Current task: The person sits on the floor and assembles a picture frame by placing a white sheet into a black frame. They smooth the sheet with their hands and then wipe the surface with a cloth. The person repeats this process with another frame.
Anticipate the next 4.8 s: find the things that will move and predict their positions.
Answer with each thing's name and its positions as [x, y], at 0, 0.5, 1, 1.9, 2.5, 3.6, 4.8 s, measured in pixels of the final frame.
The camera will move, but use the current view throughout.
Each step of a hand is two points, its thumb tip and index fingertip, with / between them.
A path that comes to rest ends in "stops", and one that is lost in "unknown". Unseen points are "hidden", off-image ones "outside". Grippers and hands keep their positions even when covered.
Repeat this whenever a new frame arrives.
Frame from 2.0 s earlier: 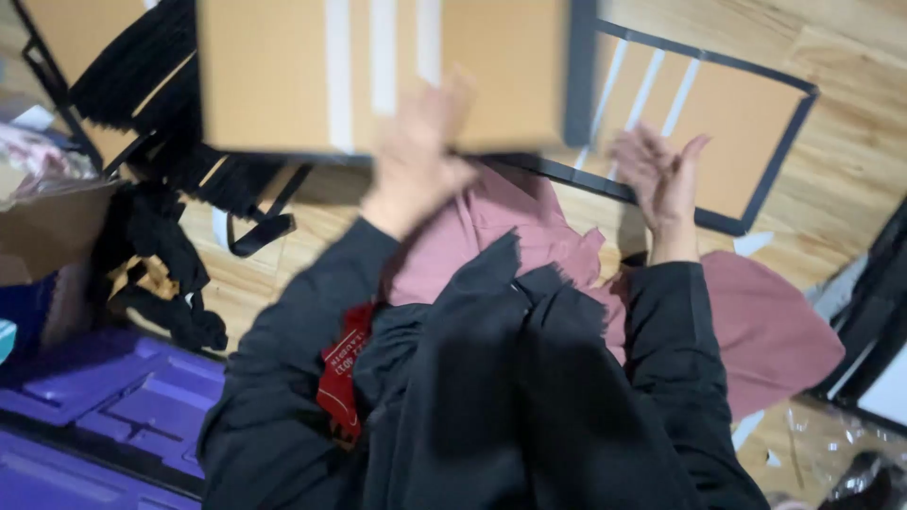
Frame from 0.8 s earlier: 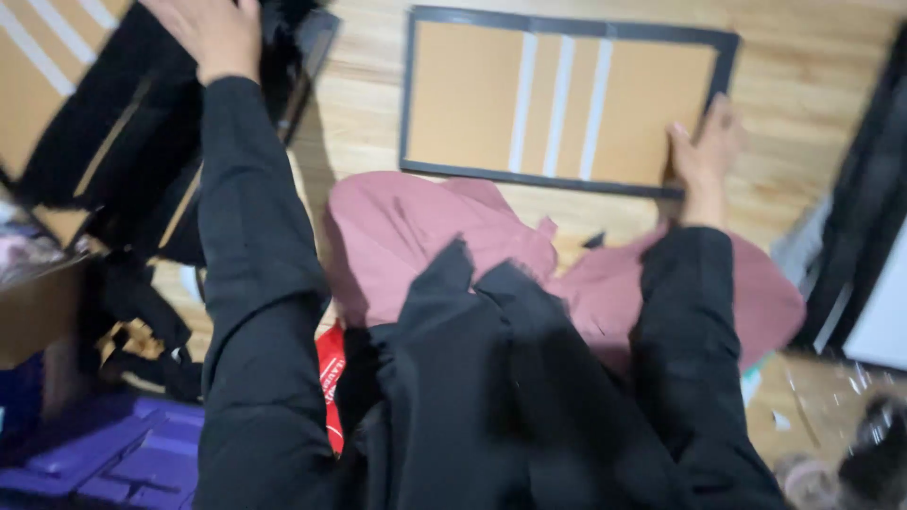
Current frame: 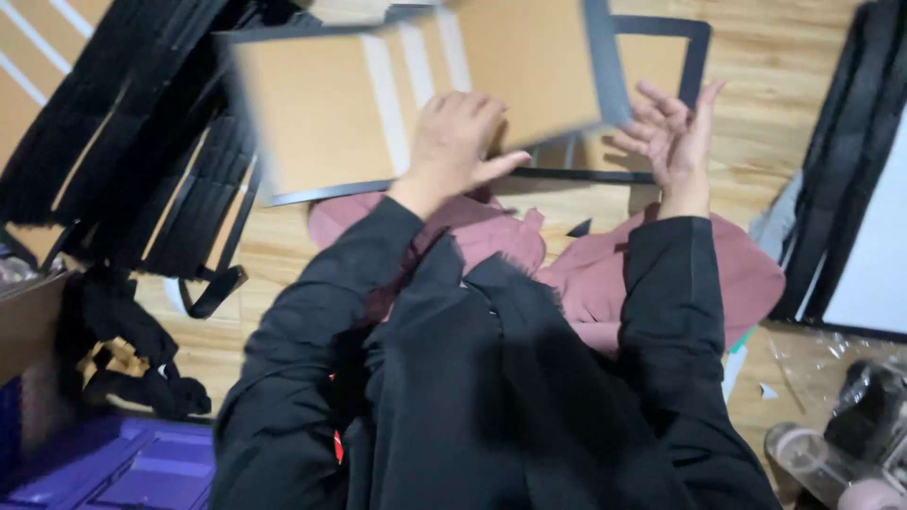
black-edged cardboard panel: hidden hidden hidden [507, 70] [541, 94] [554, 55] [113, 88]
black-edged cardboard panel: [422, 92] [519, 98] [553, 104] hidden hidden hidden hidden
stack of black-edged cardboard panels: [524, 133] [524, 133] [524, 133] [524, 133] [524, 133] [546, 116] [85, 131]
left hand: [527, 157]/[496, 124] [488, 162]/[486, 106] [202, 23]/outside [425, 86]/[369, 50] [406, 120]/[378, 114] [387, 94]/[337, 45] [76, 172]/outside
right hand: [721, 85]/[637, 88] [657, 126]/[685, 95] [669, 129]/[689, 130] [639, 99]/[653, 91] [668, 103]/[701, 116] [746, 106]/[785, 85] [195, 76]/outside

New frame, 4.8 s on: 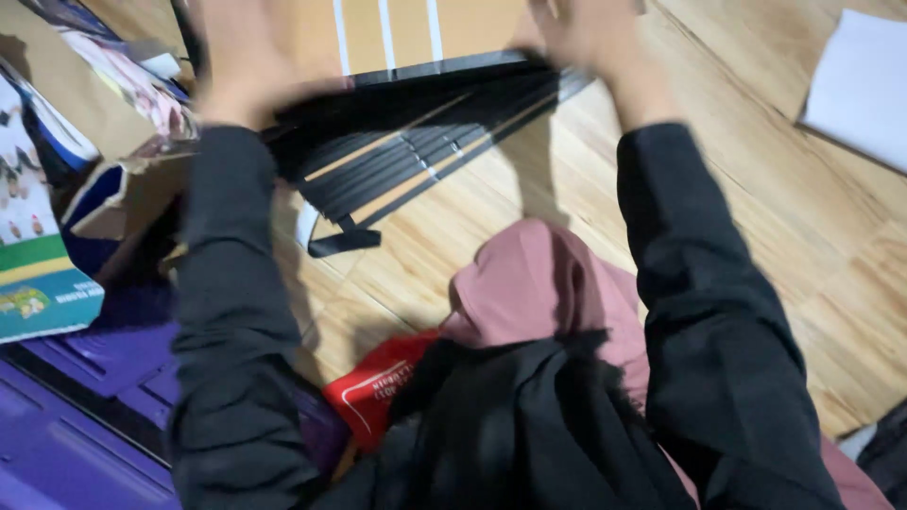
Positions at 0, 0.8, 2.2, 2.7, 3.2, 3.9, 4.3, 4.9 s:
black-edged cardboard panel: [394, 25] [601, 84] [730, 244] stops
white sheet: [862, 88] [862, 88] outside outside [875, 333] [721, 240] stops
left hand: [323, 83]/outside [495, 111]/[544, 85] outside [830, 211]/[837, 159] [699, 177]/[724, 172] [641, 138]/[657, 123] [634, 129]/[631, 128] [629, 134]/[619, 140]
right hand: [495, 76]/outside [779, 198]/[758, 146] outside unknown

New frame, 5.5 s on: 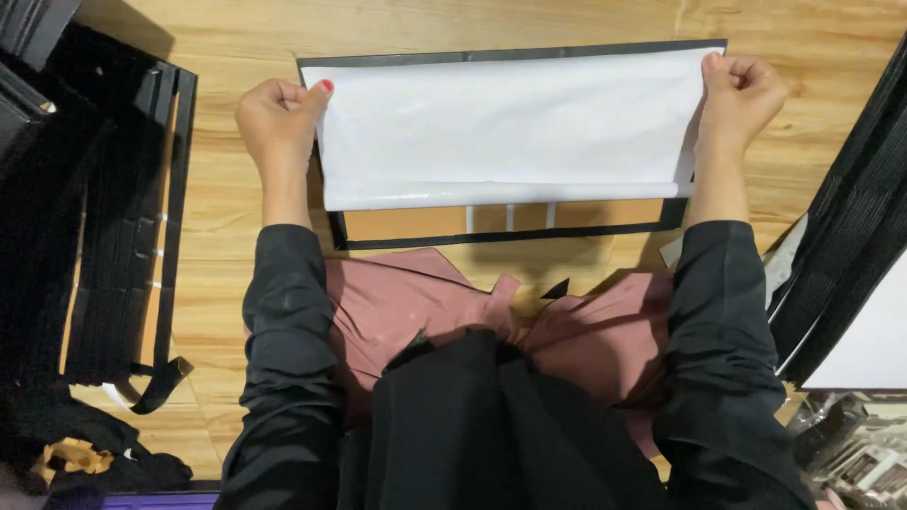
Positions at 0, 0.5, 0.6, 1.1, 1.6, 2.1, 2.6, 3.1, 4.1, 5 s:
white sheet: [510, 130] [516, 129] [518, 130] [519, 131] [517, 132] [517, 131] [503, 131] [499, 146] [499, 141] [497, 162]
left hand: [326, 83]/[312, 109] [328, 87]/[316, 110] [329, 87]/[315, 110] [337, 87]/[316, 111] [330, 87]/[312, 113] [306, 89]/[278, 94] [456, 119]/[476, 100] [447, 214]/[433, 110] [450, 152]/[433, 86] [460, 212]/[445, 110]
right hand: [711, 57]/[715, 71] [713, 52]/[719, 64] [714, 50]/[720, 67] [715, 56]/[723, 58] [713, 53]/[719, 69] [749, 62]/[766, 73] [545, 114]/[525, 94] [564, 132]/[622, 79] [587, 114]/[658, 88] [526, 169]/[560, 102]

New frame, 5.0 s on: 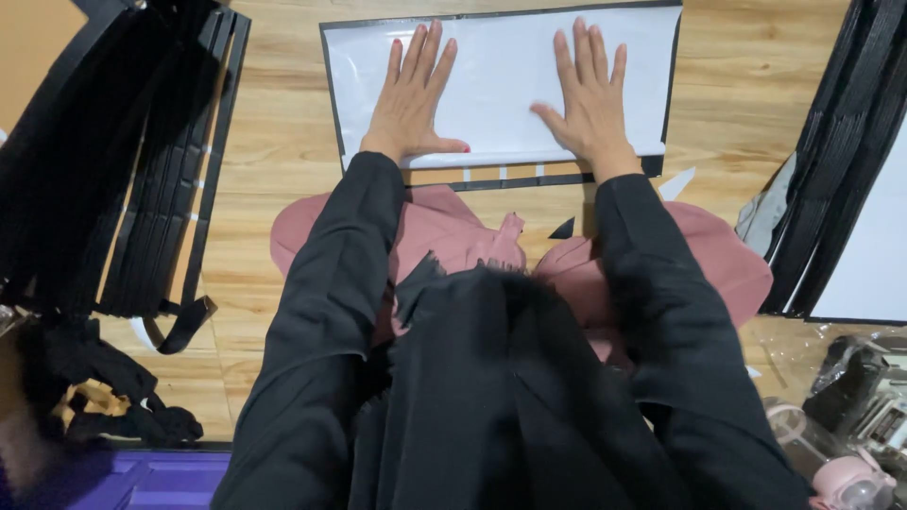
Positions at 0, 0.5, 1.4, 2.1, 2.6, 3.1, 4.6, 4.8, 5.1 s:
black-edged cardboard panel: [502, 99] [502, 99] [502, 99] [510, 77] [512, 76] [516, 68] stops
white sheet: [502, 91] [501, 96] [508, 89] [511, 78] [511, 76] [516, 68] stops
grey cloth: [765, 213] [765, 213] [765, 213] [765, 213] [769, 192] [780, 166] [588, 61] [374, 48] [624, 43]
left hand: [469, 145]/[455, 42] [451, 170]/[428, 60] [430, 162]/[355, 54] [448, 102]/[399, 65] [389, 142]/[363, 70] [390, 148]/[362, 73] [387, 167]/[355, 63] stops
right hand: [528, 104]/[556, 37] [541, 177]/[543, 96] [626, 180]/[700, 104] [690, 159]/[718, 180] [750, 156]/[762, 154] [815, 152]/[803, 145] [588, 62]/[612, 45] [373, 55]/[396, 8] [635, 36]/[667, 11]

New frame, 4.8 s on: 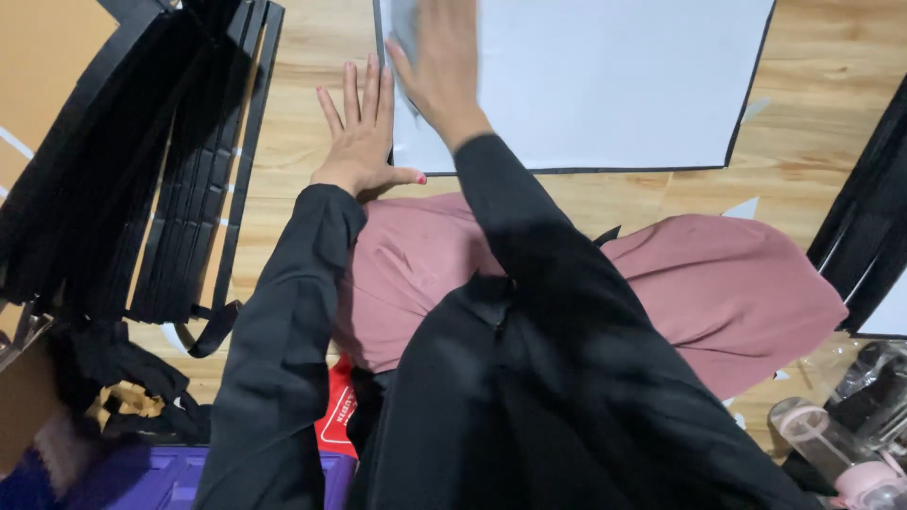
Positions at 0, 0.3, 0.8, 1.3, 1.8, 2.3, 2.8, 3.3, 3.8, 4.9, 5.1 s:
grey cloth: [411, 50] [676, 47] [363, 78] [505, 195] [420, 129] [331, 65] [351, 72] [369, 27] [374, 115] [370, 164] [357, 153]
left hand: [423, 183]/[389, 73] [428, 185]/[389, 74] [427, 189]/[374, 75] [415, 187]/[394, 74] [413, 167]/[369, 64] [408, 176]/[376, 67] [397, 182]/[371, 66] [409, 171]/[371, 65] [422, 189]/[369, 65] [358, 100]/[378, 59] [360, 109]/[377, 55]
right hand: [404, 52]/[433, 1] [689, 38]/[728, 12] [382, 96]/[369, 45] [524, 189]/[523, 147] [437, 129]/[431, 102] [385, 66]/[386, 56] [392, 59]/[388, 48] [404, 36]/[401, 18] [399, 78]/[401, 73] [414, 130]/[413, 129] [399, 127]/[383, 122]

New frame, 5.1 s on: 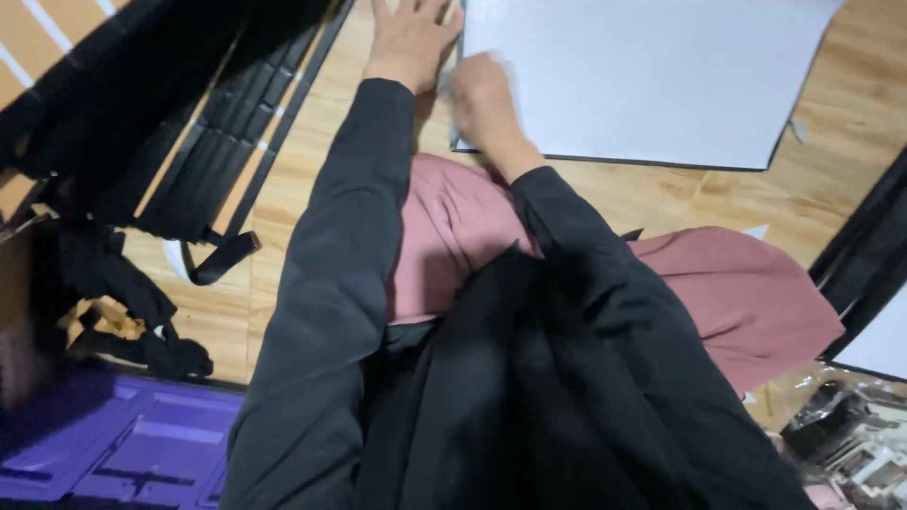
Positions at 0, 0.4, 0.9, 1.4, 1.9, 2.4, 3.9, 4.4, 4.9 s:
black-edged cardboard panel: [635, 76] [635, 76] [635, 76] [616, 92] [617, 84] [615, 79] [611, 91] [614, 81] [611, 91]
white sheet: [635, 76] [635, 76] [635, 76] [616, 92] [617, 84] [615, 79] [611, 91] [614, 81] [611, 91]
grey cloth: [453, 91] [474, 96] [488, 193] [667, 84] [652, 37] hidden [667, 32] [707, 21] [821, 119]
left hand: [431, 66]/[463, 17] [426, 57]/[463, 17] [444, 60]/[454, 30] [525, 66]/[497, 11] [548, 80]/[547, 23] [545, 77]/[549, 19] stops
right hand: [470, 90]/[456, 81] [479, 104]/[480, 111] [485, 180]/[482, 176] [656, 123]/[682, 89] [610, 67]/[627, 21] [735, 69]/[753, 44] [618, 64]/[653, 22] [664, 34]/outside [792, 74]/[806, 68]

